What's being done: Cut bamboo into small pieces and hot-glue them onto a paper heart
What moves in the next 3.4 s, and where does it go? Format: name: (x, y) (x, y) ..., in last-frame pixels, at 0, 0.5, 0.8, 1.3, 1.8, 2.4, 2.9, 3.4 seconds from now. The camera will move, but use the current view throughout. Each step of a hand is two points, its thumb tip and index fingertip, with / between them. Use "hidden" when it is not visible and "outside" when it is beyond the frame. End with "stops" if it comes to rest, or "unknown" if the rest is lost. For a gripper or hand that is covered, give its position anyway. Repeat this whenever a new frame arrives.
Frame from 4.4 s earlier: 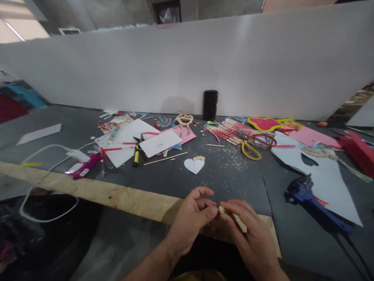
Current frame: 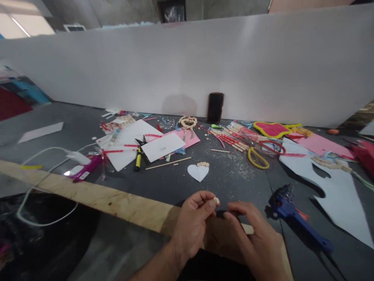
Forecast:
small bamboo piece: (217, 201) (214, 184) (218, 166) (209, 166) stops
left hand: (218, 199)/(214, 198) (213, 188)/(209, 183) (198, 168)/(202, 164) (202, 166)/(207, 161) stops
right hand: (232, 215)/(230, 209) (218, 186)/(215, 187) (221, 165)/(219, 168) (213, 164)/(211, 168) stops

